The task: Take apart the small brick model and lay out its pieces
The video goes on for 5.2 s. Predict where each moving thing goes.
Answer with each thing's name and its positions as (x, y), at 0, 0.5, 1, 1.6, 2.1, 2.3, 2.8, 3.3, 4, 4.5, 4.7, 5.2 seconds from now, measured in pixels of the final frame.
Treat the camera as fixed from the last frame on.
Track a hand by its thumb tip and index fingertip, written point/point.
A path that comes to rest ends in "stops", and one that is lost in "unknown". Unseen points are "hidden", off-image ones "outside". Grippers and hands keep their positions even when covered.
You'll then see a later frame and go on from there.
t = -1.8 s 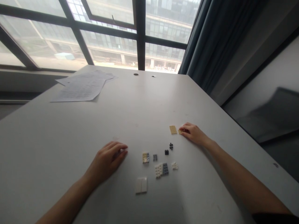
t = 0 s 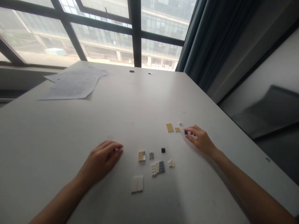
small white pieces: (171, 164) (174, 152) (189, 140) stops
black square brick: (163, 150) (163, 150) (163, 150) (165, 149) (183, 137) stops
white and gray bricks: (158, 168) (158, 168) (158, 168) (158, 168) (158, 168) (158, 168) (156, 169) (180, 149) (184, 146) stops
small gray bricks: (151, 156) (151, 156) (151, 156) (151, 156) (151, 156) (151, 156) (151, 156) (151, 156) (151, 156) (158, 151) (172, 139) (176, 137)
right hand: (187, 136)/(183, 131) (176, 154)/(173, 154) (190, 141)/(190, 142) (167, 149)/(165, 151) (186, 135)/(183, 136) (174, 150)/(171, 146) (155, 176)/(152, 167) (178, 152)/(175, 146) (160, 160)/(157, 152) (160, 153)/(158, 151) (173, 141)/(171, 140) (177, 138)/(174, 133)

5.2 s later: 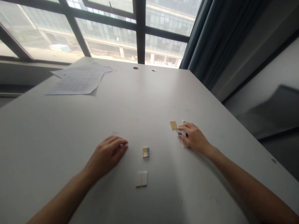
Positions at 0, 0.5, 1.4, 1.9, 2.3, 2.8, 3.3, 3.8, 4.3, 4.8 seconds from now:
tan and gray bricks: (146, 152) (145, 152) (177, 136) stops
flat white tiles: (141, 179) (141, 179) (141, 179) (141, 179) (141, 179) (141, 179) (159, 171) (184, 156) stops
right hand: (180, 135)/(177, 130) (143, 160)/(140, 151) (175, 140)/(172, 134) (181, 135)/(178, 133) (183, 135)/(181, 133) (138, 199)/(141, 176) (158, 177)/(156, 170) (185, 159)/(181, 152) (187, 158)/(182, 151) (188, 160)/(184, 154)

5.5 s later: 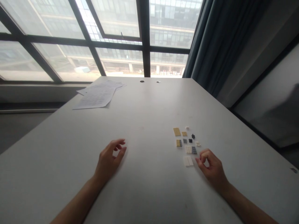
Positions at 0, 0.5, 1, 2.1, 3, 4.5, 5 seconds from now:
pile of mixed bricks: hidden hidden hidden hidden (133, 148) (114, 143) (107, 144)
left hand: (125, 148)/(123, 142) (115, 152)/(114, 150) (98, 187)/(84, 146) (169, 170)/(170, 148) (137, 153)/(133, 135) (112, 147)/(111, 135) (105, 148)/(96, 133)
right hand: (199, 158)/(206, 164) (199, 157)/(203, 159) (214, 187)/(202, 142) (181, 166)/(187, 143) (131, 163)/(130, 134) (113, 153)/(119, 136) (119, 157)/(122, 137)

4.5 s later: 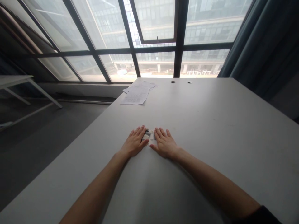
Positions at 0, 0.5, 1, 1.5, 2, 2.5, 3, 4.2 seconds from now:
left hand: (148, 139)/(147, 129) (144, 139)/(137, 124) (138, 140)/(139, 135) (135, 137)/(139, 134) (132, 138)/(136, 132) (136, 140)/(139, 133) (134, 135)/(132, 128) (153, 148)/(154, 145)
right hand: (150, 144)/(154, 130) (154, 149)/(157, 132) (192, 195)/(182, 180) (195, 220)/(198, 223) (196, 219)/(197, 221) (198, 215)/(198, 218) (209, 196)/(206, 196) (214, 190)/(218, 196)

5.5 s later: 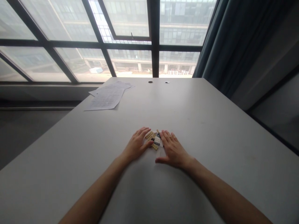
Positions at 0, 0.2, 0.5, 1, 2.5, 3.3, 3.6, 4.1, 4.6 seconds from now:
wide tan plate: hidden hidden hidden hidden (151, 165) (146, 165) (143, 163) stops
left hand: (153, 141)/(152, 130) (147, 145)/(148, 136) (147, 144)/(147, 138) (147, 142)/(151, 138) (150, 154)/(153, 155) (148, 165)/(150, 155) (147, 165)/(149, 154) (145, 146)/(151, 134) (140, 148)/(149, 134)
right hand: (155, 161)/(160, 133) (152, 155)/(158, 131) (152, 148)/(159, 128) (155, 156)/(152, 142) (160, 164)/(161, 154) (161, 160)/(158, 155) (157, 165)/(155, 152) stops

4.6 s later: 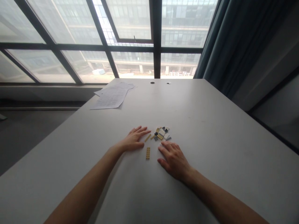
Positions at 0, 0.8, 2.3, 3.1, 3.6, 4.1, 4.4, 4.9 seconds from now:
narrow tan plate: (148, 138) (145, 138) (164, 144) (165, 146) (166, 149) (154, 154) (151, 153) (151, 153)
left hand: (142, 144)/(151, 132) (139, 141)/(150, 134) (160, 144)/(161, 145) (168, 152)/(165, 157) (164, 153)/(165, 156) (147, 160)/(148, 147) stops
right hand: (160, 159)/(158, 149) (160, 159)/(158, 150) (171, 144)/(169, 143) (166, 153)/(165, 140) (167, 156)/(165, 144) (154, 162)/(153, 150) (151, 160)/(150, 149) (150, 160)/(149, 148)

